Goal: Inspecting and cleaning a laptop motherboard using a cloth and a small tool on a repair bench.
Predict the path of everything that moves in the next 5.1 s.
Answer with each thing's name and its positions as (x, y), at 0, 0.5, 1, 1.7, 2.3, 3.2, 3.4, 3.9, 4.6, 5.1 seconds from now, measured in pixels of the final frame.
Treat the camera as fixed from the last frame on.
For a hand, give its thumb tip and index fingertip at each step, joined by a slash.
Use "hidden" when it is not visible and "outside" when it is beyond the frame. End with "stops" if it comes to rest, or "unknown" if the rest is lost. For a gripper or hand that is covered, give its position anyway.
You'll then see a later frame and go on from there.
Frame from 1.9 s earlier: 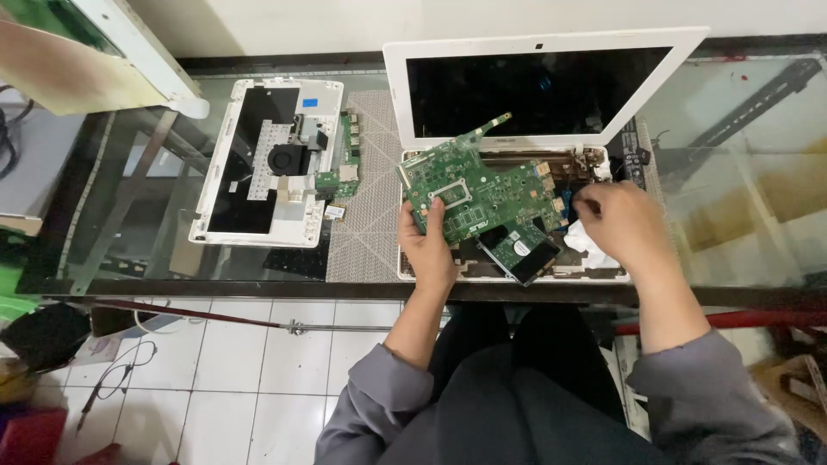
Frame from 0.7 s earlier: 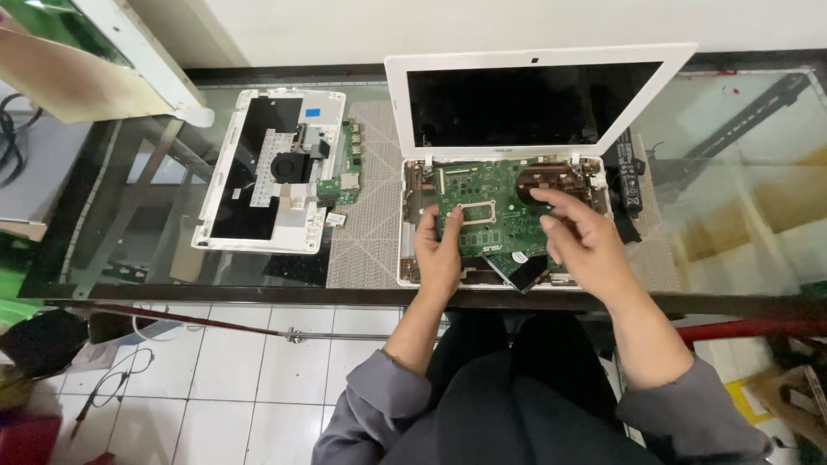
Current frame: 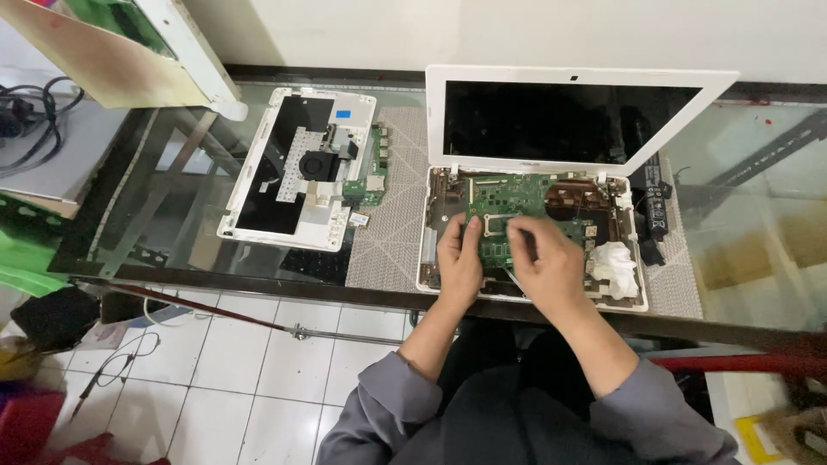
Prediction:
green laptop motherboard: (519, 214) (519, 217) (521, 220) (527, 221) (523, 218) (525, 221) (523, 224) (521, 227) (528, 230) (530, 228)
small black brush: (509, 227) (506, 226) (533, 236) (518, 263) (509, 226) (523, 237) (531, 216) (532, 210) (546, 191) (544, 231)
left hand: (474, 217)/(487, 219) (476, 218)/(490, 223) (472, 221)/(487, 223) (479, 219)/(488, 219) (472, 219)/(486, 224) (474, 219)/(488, 222) (482, 218)/(491, 219) (493, 223)/(490, 221) stops
right hand: (511, 229)/(510, 224) (509, 226)/(508, 221) (534, 235)/(532, 235) (521, 273)/(516, 267) (512, 229)/(509, 221) (528, 240)/(519, 236) (531, 221)/(525, 213) (535, 213)/(529, 206) (550, 197)/(547, 190) (545, 242)/(541, 236)

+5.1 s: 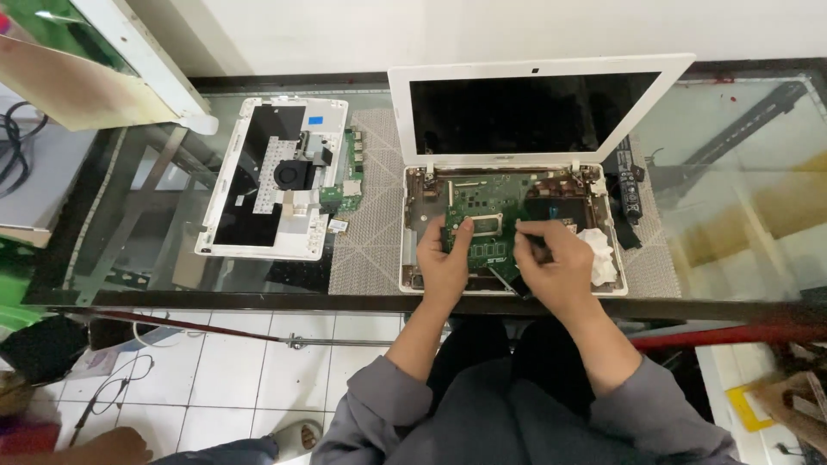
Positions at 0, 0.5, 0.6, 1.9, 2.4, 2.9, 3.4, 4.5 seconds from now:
green laptop motherboard: (505, 222) (498, 221) (502, 221) (495, 232) (500, 236) (500, 245) (500, 245) (506, 250)
small black brush: (519, 223) (587, 206) (582, 202) (533, 237) (496, 248) (533, 214) (496, 227) (547, 166)
left hand: (466, 219)/(465, 217) (457, 212)/(459, 217) (460, 211)/(459, 213) (482, 244)/(483, 262) (466, 238)/(470, 245) (494, 252)/(496, 253) (495, 258)/(498, 264) (501, 264)/(496, 275)
right hand: (522, 234)/(517, 229) (604, 212)/(587, 200) (579, 215)/(578, 199) (534, 243)/(525, 237) (506, 256)/(492, 250) (542, 221)/(530, 213) (495, 234)/(484, 231) (537, 192)/(540, 178)

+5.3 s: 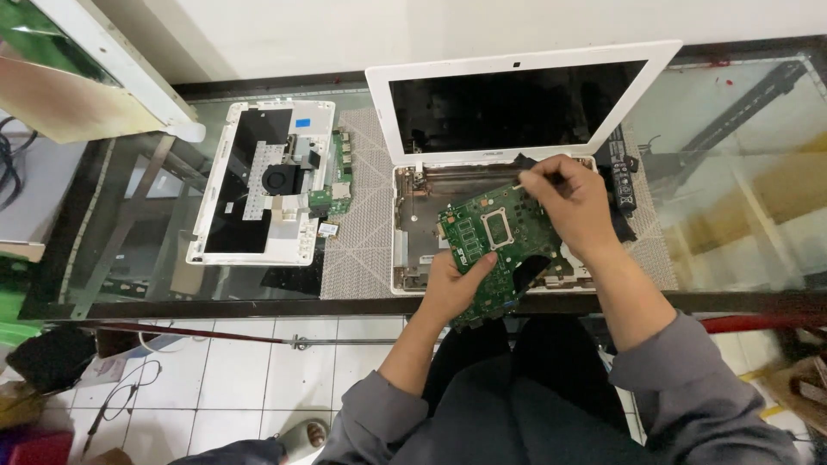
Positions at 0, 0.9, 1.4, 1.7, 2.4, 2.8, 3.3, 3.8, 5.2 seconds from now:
green laptop motherboard: (498, 249) (496, 249) (496, 249) (495, 248) (493, 249) (496, 236) (474, 226) (480, 241) (483, 245)
small black brush: (529, 164) (523, 165) (524, 163) (526, 162) (499, 167) (558, 181) hidden hidden (535, 183)
left hand: (488, 258)/(481, 279) (488, 261)/(488, 269) (488, 262)/(487, 268) (486, 263)/(486, 268) (495, 261)/(494, 266) (411, 222)/(481, 231) (442, 227)/(439, 229) (454, 232)/(452, 244) (455, 238)/(456, 244)
right hand: (523, 172)/(526, 176) (524, 167)/(523, 175) (535, 160)/(523, 172) (537, 162)/(524, 171) (500, 178)/(497, 193) (522, 181)/(526, 185) (532, 199)/(533, 204) (513, 212)/(530, 209) (544, 177)/(535, 172)

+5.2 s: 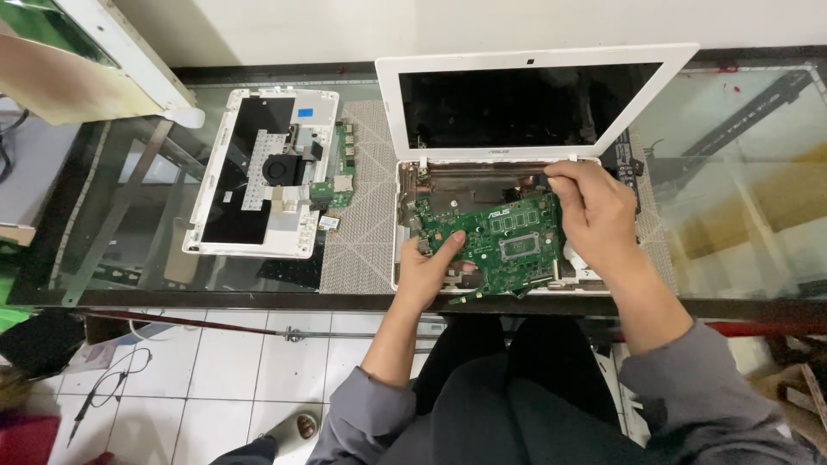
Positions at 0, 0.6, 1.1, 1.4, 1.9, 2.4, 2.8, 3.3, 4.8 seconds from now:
small black brush: (547, 182) (548, 194) (539, 182) (539, 186) (550, 190) (597, 174) (563, 195) (525, 220) (524, 221)
crumpled white cloth: (575, 256) (575, 256) (575, 256) (575, 256) (575, 256) (575, 256) (577, 246) (520, 200) (522, 194)
left hand: (460, 235)/(461, 241) (472, 228)/(465, 238) (474, 230)/(465, 240) (467, 230)/(465, 238) (476, 226)/(448, 230) (468, 227)/(462, 239) (460, 226)/(448, 231) (462, 222)/(428, 229) (473, 218)/(435, 229)
right hand: (556, 177)/(547, 171) (553, 198)/(546, 190) (537, 184)/(530, 180) (538, 188)/(529, 185) (546, 191)/(542, 188) (591, 179)/(582, 172) (578, 255)/(574, 234) (513, 214)/(507, 206) (514, 207)/(507, 201)

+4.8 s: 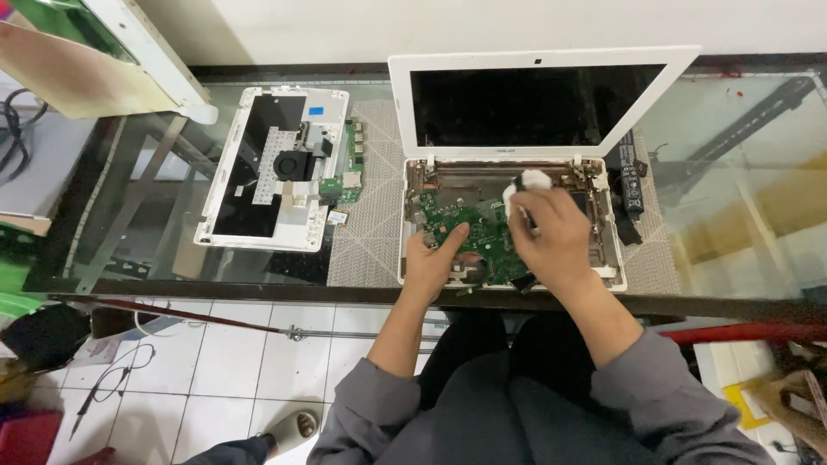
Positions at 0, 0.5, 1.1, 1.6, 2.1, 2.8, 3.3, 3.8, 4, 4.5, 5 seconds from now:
small black brush: (527, 217) (603, 208) (532, 180) (520, 188) (522, 182) (549, 187) (523, 188) (572, 183) (559, 216) (524, 228) (538, 221)
crumpled white cloth: (526, 189) (581, 203) hidden hidden hidden hidden hidden (571, 211) stops
left hand: (477, 214)/(440, 226) (477, 216)/(448, 229) (463, 232)/(462, 239) (468, 227)/(452, 221) (477, 220)/(449, 227) (466, 227)/(460, 225) (480, 216)/(446, 228) (470, 222)/(465, 233) (471, 219)/(459, 240) (473, 211)/(460, 241) (475, 214)/(441, 229)
right hand: (517, 203)/(511, 197) (586, 201)/(585, 195) (528, 190)/(527, 182) (518, 186)/(523, 188) (522, 186)/(525, 187) (515, 192)/(516, 185) (516, 197)/(522, 191) (565, 191)/(574, 171) (539, 217)/(536, 207) (513, 227)/(515, 220) (533, 222)/(529, 217)

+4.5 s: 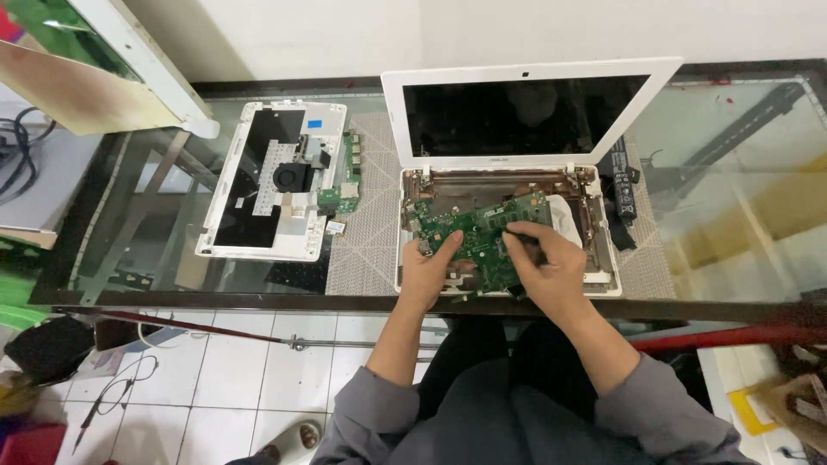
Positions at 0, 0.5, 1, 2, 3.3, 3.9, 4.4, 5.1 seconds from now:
green laptop motherboard: (486, 240) (486, 242) (486, 241) (491, 245) (502, 243) (502, 243) (502, 245) (487, 245)
small black brush: (519, 236) (533, 229) (523, 239) (565, 194) hidden hidden hidden hidden
left hand: (469, 220)/(457, 250) (472, 222)/(439, 238) (474, 223)/(437, 236) (467, 237)/(464, 240) (515, 204)/(511, 203) (518, 204)/(510, 205) (514, 183)/(511, 178) (423, 223)/(436, 216)
right hand: (508, 235)/(510, 229) (528, 230)/(523, 225) (517, 238)/(513, 231) (568, 199)/(564, 185) (537, 217)/(540, 221) (539, 218)/(542, 227) (536, 221)/(544, 232) (575, 242)/(576, 213)

